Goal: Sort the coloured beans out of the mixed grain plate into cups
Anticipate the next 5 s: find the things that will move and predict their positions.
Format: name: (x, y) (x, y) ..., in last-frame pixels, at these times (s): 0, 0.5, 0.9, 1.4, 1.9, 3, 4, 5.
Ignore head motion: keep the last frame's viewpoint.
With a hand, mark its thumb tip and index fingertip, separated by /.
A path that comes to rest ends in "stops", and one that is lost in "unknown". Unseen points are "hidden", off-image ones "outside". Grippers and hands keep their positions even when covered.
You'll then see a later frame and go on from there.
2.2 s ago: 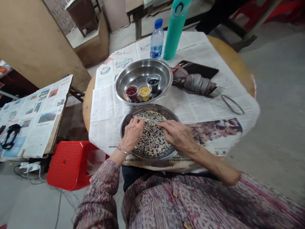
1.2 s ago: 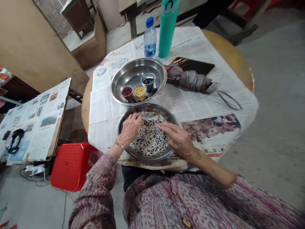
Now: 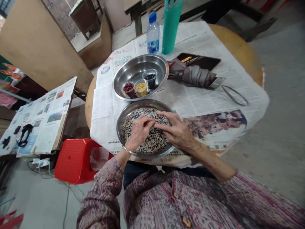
left hand: (152, 121)/(155, 123) (139, 134)/(146, 137) (161, 140)/(169, 134) (141, 121)/(144, 119) (154, 124)/(161, 122) (145, 117)/(149, 114) (133, 133)/(138, 131) (126, 135)/(125, 126)
right hand: (163, 127)/(152, 126) (159, 126)/(162, 132) (168, 129)/(162, 125) (167, 128)/(161, 123) (166, 127)/(161, 123) (168, 127)/(163, 121) (167, 128)/(162, 124) (136, 115)/(136, 114)

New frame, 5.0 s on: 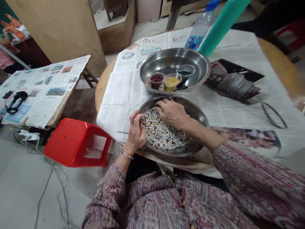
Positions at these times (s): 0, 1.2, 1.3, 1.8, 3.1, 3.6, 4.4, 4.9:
left hand: (141, 126)/(145, 115) (147, 125)/(149, 117) stops
right hand: (156, 108)/(155, 108) (167, 121)/(163, 122) (167, 118)/(163, 119) (169, 117)/(166, 117) (153, 122)/(149, 120) (166, 133)/(164, 127) (166, 115)/(164, 111) (148, 131)/(145, 129)

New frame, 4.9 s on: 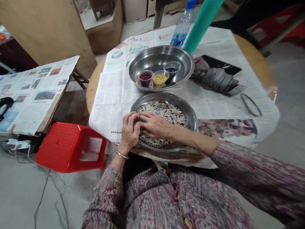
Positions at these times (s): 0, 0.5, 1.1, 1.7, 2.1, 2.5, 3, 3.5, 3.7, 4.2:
right hand: (140, 129)/(137, 127) (160, 128)/(155, 128) (168, 110)/(164, 110) (142, 129)/(138, 131) (165, 121)/(161, 123) (150, 132)/(148, 134) (149, 123)/(144, 124) (171, 123)/(167, 126) (165, 119)/(162, 118) (156, 132)/(151, 135)

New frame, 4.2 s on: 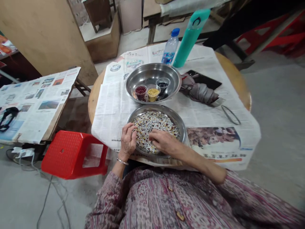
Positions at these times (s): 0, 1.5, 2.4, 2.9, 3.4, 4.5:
left hand: (134, 132)/(137, 128) (146, 130)/(149, 128) (156, 141)/(156, 135) (156, 121)/(155, 114) (170, 136)/(171, 133) (165, 149)/(164, 147)
right hand: (152, 140)/(149, 143) (175, 134)/(168, 130) (176, 134)/(170, 128) (178, 133)/(171, 127) (182, 134)/(178, 125) (180, 134)/(175, 126)

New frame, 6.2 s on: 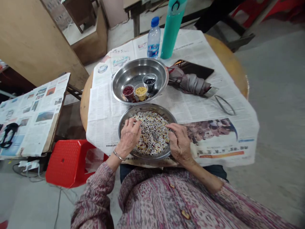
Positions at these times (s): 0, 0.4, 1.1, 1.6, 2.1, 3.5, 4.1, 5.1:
left hand: (141, 130)/(142, 124) (149, 136)/(154, 135) (148, 135)/(152, 134) (153, 131)/(157, 131) (150, 146)/(157, 145) (147, 126)/(148, 124) (143, 128)/(149, 127) (142, 147)/(138, 136)

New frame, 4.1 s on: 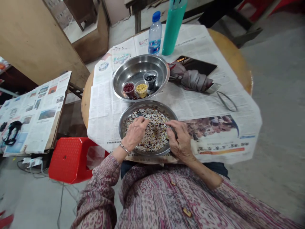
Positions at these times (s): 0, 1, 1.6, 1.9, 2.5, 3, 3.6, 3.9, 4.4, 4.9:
left hand: (143, 125)/(149, 124) (142, 144)/(138, 133) (149, 119)/(151, 116) (145, 137)/(141, 125) (158, 118)/(164, 115) (147, 125)/(154, 123) (128, 130)/(131, 130) (125, 126)/(126, 121) (123, 124)/(128, 121) (123, 124)/(128, 122)
right hand: (168, 130)/(164, 124) (168, 130)/(164, 124) (168, 130)/(165, 125) (168, 130)/(165, 125) (169, 130)/(165, 125) (168, 130)/(165, 125) (167, 143)/(164, 147) (156, 137)/(149, 138) (133, 131)/(132, 126) (151, 141)/(150, 142)

